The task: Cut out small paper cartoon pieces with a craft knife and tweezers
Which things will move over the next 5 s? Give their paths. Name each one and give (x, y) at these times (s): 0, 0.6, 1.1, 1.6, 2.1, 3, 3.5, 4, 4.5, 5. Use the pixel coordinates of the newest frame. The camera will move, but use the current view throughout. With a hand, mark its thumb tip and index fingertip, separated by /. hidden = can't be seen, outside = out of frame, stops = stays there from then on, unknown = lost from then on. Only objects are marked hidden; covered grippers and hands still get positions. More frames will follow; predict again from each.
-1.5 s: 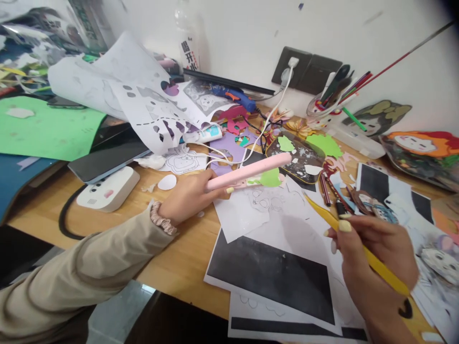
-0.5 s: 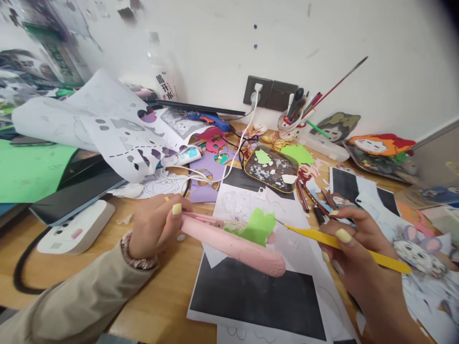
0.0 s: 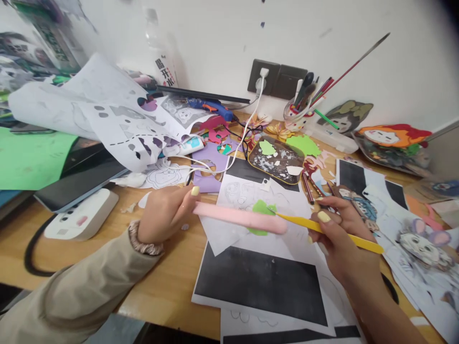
pink hair straightener: (231, 217) (229, 206) (230, 209) stops
yellow tweezers: (330, 231) (315, 220) (323, 227) (313, 227) (309, 225) stops
green leaf-shaped paper cutout: (262, 215) (258, 219) (259, 223) stops
left hand: (196, 192)/(196, 205) (201, 190)/(185, 214) (199, 189)/(191, 214) (202, 192)/(189, 217) stops
right hand: (318, 215)/(321, 203) (308, 208)/(309, 202) (314, 214)/(317, 204) (305, 216)/(306, 203) (303, 213)/(305, 205) (303, 214)/(305, 205) (302, 213)/(304, 204) (302, 213)/(304, 205) stops

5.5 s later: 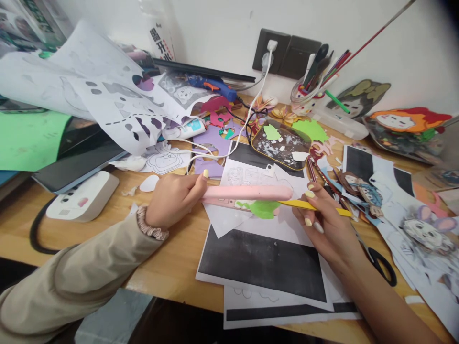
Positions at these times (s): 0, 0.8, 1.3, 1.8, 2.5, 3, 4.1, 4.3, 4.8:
yellow tweezers: (313, 207) (311, 204) (313, 201) (313, 195) (319, 201) (334, 196) (347, 228) (347, 227) (338, 219)
green leaf-shaped paper cutout: (265, 207) (263, 204) (265, 201) (277, 185) (264, 201) hidden (264, 197) (264, 196) (268, 200)
right hand: (308, 195)/(312, 189) (304, 193)/(306, 187) (304, 190)/(306, 186) (310, 187)/(312, 183) (309, 191)/(310, 186) (330, 184)/(334, 179) (329, 225)/(350, 196) (327, 227)/(348, 196) (323, 211)/(336, 190)

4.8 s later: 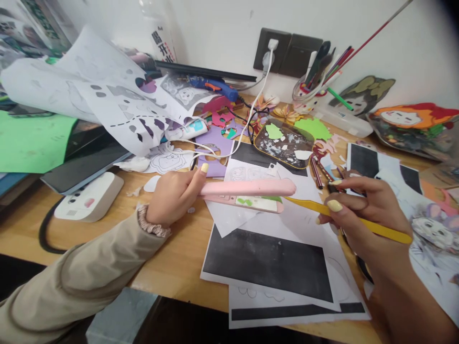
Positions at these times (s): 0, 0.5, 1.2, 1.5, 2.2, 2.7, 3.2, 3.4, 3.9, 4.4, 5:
yellow tweezers: (344, 217) (359, 213) (337, 240) (334, 248) (333, 238) (297, 246) (296, 246) (315, 245) (307, 241) (304, 240) (298, 247)
green leaf-shaped paper cutout: (272, 199) (281, 196) (268, 198) (267, 196) (266, 200) (269, 202) (269, 202) (268, 201) (267, 200) (267, 199) (270, 203)
right hand: (328, 208)/(341, 187) (346, 201)/(361, 181) (318, 236)/(325, 203) (310, 247)/(313, 222) (315, 229)/(313, 219) (293, 236)/(280, 238) (294, 239)/(283, 239) (305, 237)/(299, 233) (300, 231)/(291, 228) (298, 232)/(292, 232) (290, 235)/(282, 237)

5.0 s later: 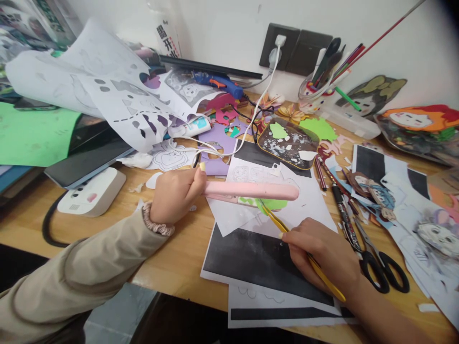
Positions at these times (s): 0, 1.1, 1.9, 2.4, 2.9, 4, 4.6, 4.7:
yellow tweezers: (301, 249) (294, 253) (308, 252) (307, 250) (302, 250) (311, 248) stops
right hand: (293, 237)/(284, 239) (288, 245)/(273, 243) (291, 243)/(289, 243) (293, 244)/(289, 240) (291, 247)/(285, 241) (295, 243)/(291, 237) (297, 244)/(291, 241) (297, 245)/(290, 241)

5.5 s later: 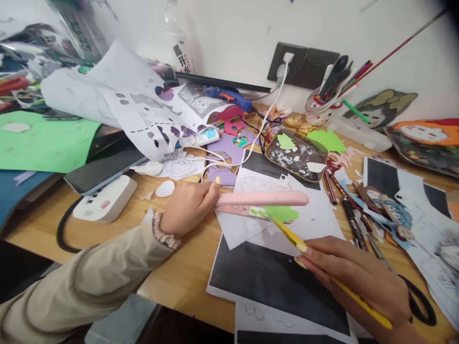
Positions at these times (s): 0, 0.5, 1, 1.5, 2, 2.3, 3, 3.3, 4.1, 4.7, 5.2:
pink hair straightener: (251, 200) (253, 204) (253, 199) (253, 199) (253, 200) (252, 200) (253, 201) (253, 201) (254, 203) (251, 199) (236, 185)
yellow tweezers: (323, 268) (330, 276) (337, 246) (338, 255) (344, 285) (332, 283) (332, 279) (332, 275) (332, 275) (340, 235) (350, 207)
green leaf-shaped paper cutout: (282, 213) (282, 219) (286, 213) (286, 213) (284, 215) (284, 215) (284, 216) (284, 217) (285, 219) (282, 214) (273, 191)
left hand: (219, 185)/(204, 206) (221, 187)/(207, 209) (216, 184)/(208, 206) (217, 184)/(207, 206) (218, 183)/(206, 205) (218, 184)/(206, 205) (219, 185)/(207, 207) (219, 184)/(210, 205) (221, 186)/(207, 209) (218, 183)/(205, 206) (212, 174)/(204, 199)
right hand: (309, 265)/(302, 258) (312, 267)/(304, 262) (326, 235)/(317, 240) (324, 248)/(317, 245) (323, 271)/(313, 261) (318, 276)/(304, 264) (314, 269)/(308, 260) (313, 268)/(309, 262) (313, 269)/(304, 258) (344, 225)/(330, 228) unknown

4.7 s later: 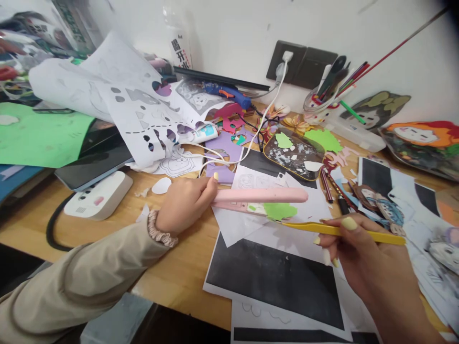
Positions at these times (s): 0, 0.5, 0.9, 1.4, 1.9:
pink hair straightener: (249, 196) (234, 181) (234, 183) (233, 189) (231, 190)
yellow tweezers: (337, 231) (347, 203) (352, 186) (341, 188) (341, 189)
green leaf-shaped paper cutout: (280, 210) (272, 188) (274, 190) (272, 197) (271, 200)
left hand: (216, 180)/(203, 202) (211, 171)/(202, 195) (213, 175)/(202, 193) stops

